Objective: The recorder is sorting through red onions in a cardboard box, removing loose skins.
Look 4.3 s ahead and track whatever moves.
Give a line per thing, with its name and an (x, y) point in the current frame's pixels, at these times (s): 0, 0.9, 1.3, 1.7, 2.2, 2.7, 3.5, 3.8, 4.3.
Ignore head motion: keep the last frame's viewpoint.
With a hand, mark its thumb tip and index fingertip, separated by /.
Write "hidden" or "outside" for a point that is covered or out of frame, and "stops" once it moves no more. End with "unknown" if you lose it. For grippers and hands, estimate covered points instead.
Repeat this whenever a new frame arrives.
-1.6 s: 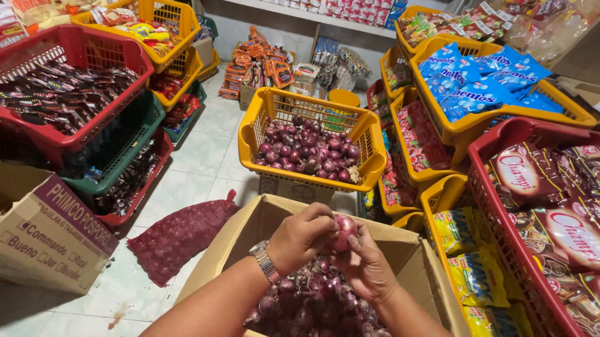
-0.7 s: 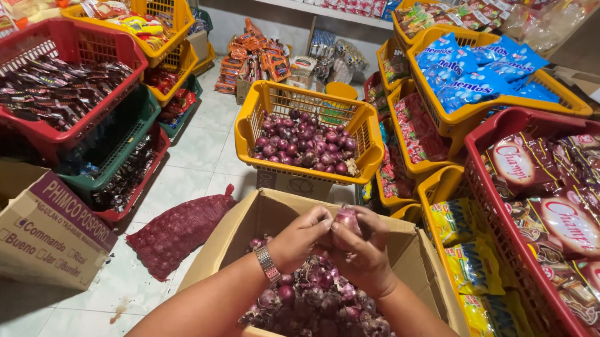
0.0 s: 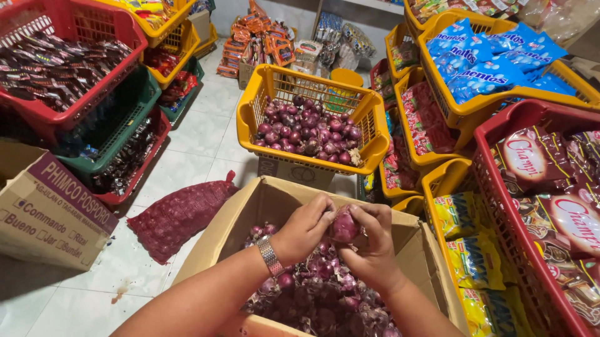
large red onion: (344, 227) (351, 222) (357, 232) (349, 231) (350, 232) (351, 231) (358, 227) (353, 228) (351, 229)
left hand: (333, 213)/(330, 211) (320, 205)/(322, 201) (342, 240)/(350, 220) (339, 228)/(342, 216) (337, 230)/(345, 211) (343, 225)/(338, 215) (331, 224)/(338, 205) (338, 231)/(340, 216) (340, 216)/(335, 210)
right hand: (340, 245)/(350, 211) (351, 246)/(349, 204) (351, 247)/(344, 209) (360, 237)/(346, 210) (353, 246)/(351, 209) (332, 248)/(340, 213) (358, 238)/(353, 210) (344, 246)/(349, 211) (347, 241)/(351, 211)

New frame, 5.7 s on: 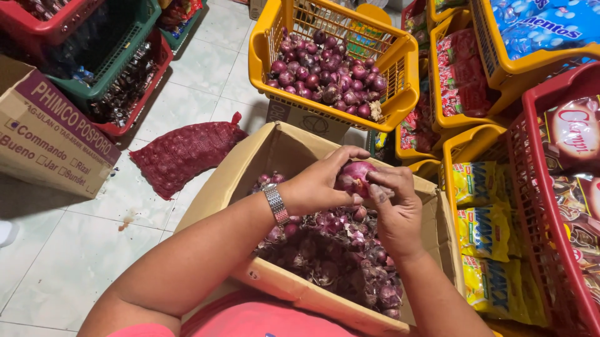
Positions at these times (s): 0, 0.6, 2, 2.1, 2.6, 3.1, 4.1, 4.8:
large red onion: (356, 179) (356, 186) (361, 186) (369, 178) (351, 179) (350, 190) (351, 182) (349, 190)
left hand: (358, 201)/(365, 153) (355, 206)/(366, 168) (349, 183)/(357, 154) (353, 185)/(358, 154) (354, 192)/(362, 157) (351, 204)/(364, 164) (343, 195)/(359, 158) (340, 199)/(358, 169)
right hand: (371, 189)/(371, 177) (375, 190)/(378, 190) (379, 194)/(374, 167) (386, 186)/(389, 164) (366, 195)/(371, 174) (379, 190)/(377, 181) (366, 185)/(364, 174) (366, 194)/(363, 182)

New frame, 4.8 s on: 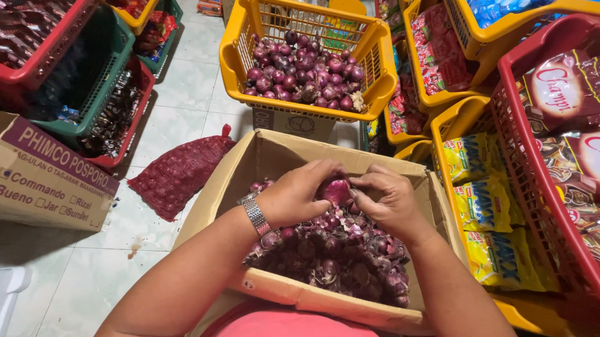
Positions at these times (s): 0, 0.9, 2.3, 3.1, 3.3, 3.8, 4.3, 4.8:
large red onion: (336, 192) (337, 192) (334, 193) (339, 184) (343, 193) (352, 88) (333, 80) (333, 80)
open cardboard box of onions: (324, 228) (324, 228) (324, 228) (324, 228) (324, 228) (324, 228) (317, 221) (304, 215)
left hand: (327, 203)/(341, 170) (331, 205)/(341, 172) (326, 206)/(342, 175) (330, 200)/(340, 163) (337, 213)/(344, 194) (313, 252)/(335, 246) (328, 268)/(338, 253) (280, 313)/(279, 307)
right hand: (353, 193)/(350, 182) (356, 195)/(351, 184) (360, 183)/(357, 183) (346, 180)/(340, 165) (351, 171)/(340, 173) (357, 86)/(366, 73) (352, 185)/(347, 159) (358, 153)/(366, 130)

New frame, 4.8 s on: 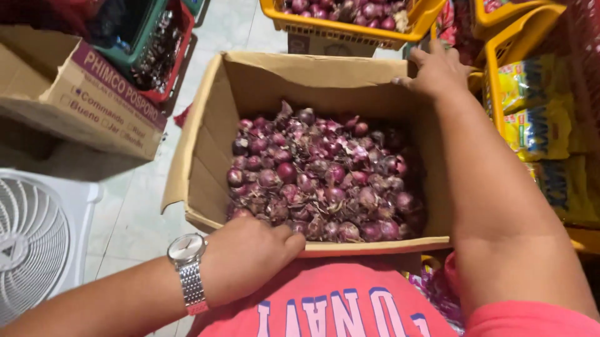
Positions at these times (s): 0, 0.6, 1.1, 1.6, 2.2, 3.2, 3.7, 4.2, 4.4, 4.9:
small red onion with dry stem: hidden hidden hidden hidden (345, 108) (356, 99) (361, 94) (381, 100) (378, 103) (361, 105)
open cardboard box of onions: (319, 154) (313, 174) (313, 172) (311, 179) (302, 184) stops
left hand: (282, 254)/(282, 248) (415, 97)/(427, 78) (346, 110)/(355, 97) (328, 98)/(336, 91) (334, 117)/(345, 86) (344, 101)/(364, 71) (355, 98)/(364, 65) (350, 109)/(354, 102) (350, 108)/(355, 97) (353, 96)/(350, 85)
right hand: (397, 87)/(410, 57) (395, 87)/(422, 67) (393, 86)/(410, 60) (399, 208)/(391, 194) (349, 127)/(345, 81) (368, 119)/(363, 80) (383, 83)/(365, 71) (404, 64)/(367, 75) (398, 70)/(368, 83) (379, 79)/(361, 74)

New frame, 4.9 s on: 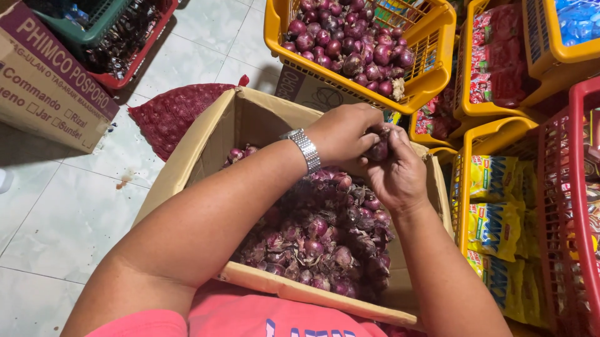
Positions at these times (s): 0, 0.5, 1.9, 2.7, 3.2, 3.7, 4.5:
small red onion with dry stem: (378, 148) (380, 149) (386, 151) (394, 138) (401, 144) (380, 156) (391, 141)
left hand: (374, 139)/(373, 129) (377, 136)/(378, 132) (382, 145)/(383, 135) (379, 127)/(381, 117) (374, 130)/(376, 121) (365, 157)/(370, 140) (377, 135)/(386, 122)
right hand: (398, 131)/(384, 124) (393, 136)/(387, 129) (401, 141)/(393, 132) (414, 132)/(401, 120) (426, 124)/(392, 133) (399, 131)/(376, 138) (414, 126)/(387, 125)

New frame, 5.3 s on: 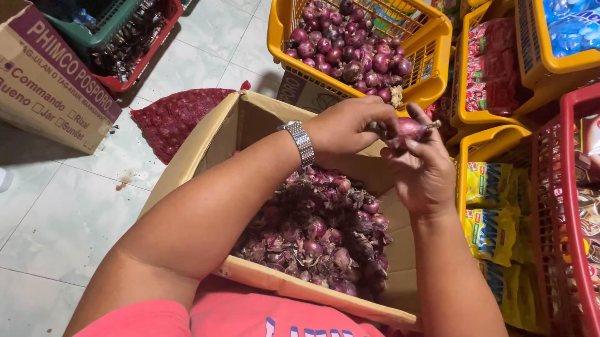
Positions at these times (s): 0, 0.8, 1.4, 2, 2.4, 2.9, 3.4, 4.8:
small red onion with dry stem: (406, 132) (400, 135) (392, 144) (401, 139) (400, 135) (401, 139) (412, 139) (388, 144)
left hand: (375, 136)/(394, 128) (387, 141)/(403, 117) (384, 147)/(405, 126) (380, 133)/(402, 116) (388, 141)/(392, 121) (387, 135)/(388, 120) (353, 156)/(359, 154) (384, 145)/(397, 131)
right hand: (410, 136)/(413, 105) (383, 148)/(409, 121) (372, 151)/(392, 132) (404, 146)/(411, 123) (397, 147)/(412, 119) (391, 151)/(414, 127) (434, 142)/(422, 119) (410, 145)/(398, 125)

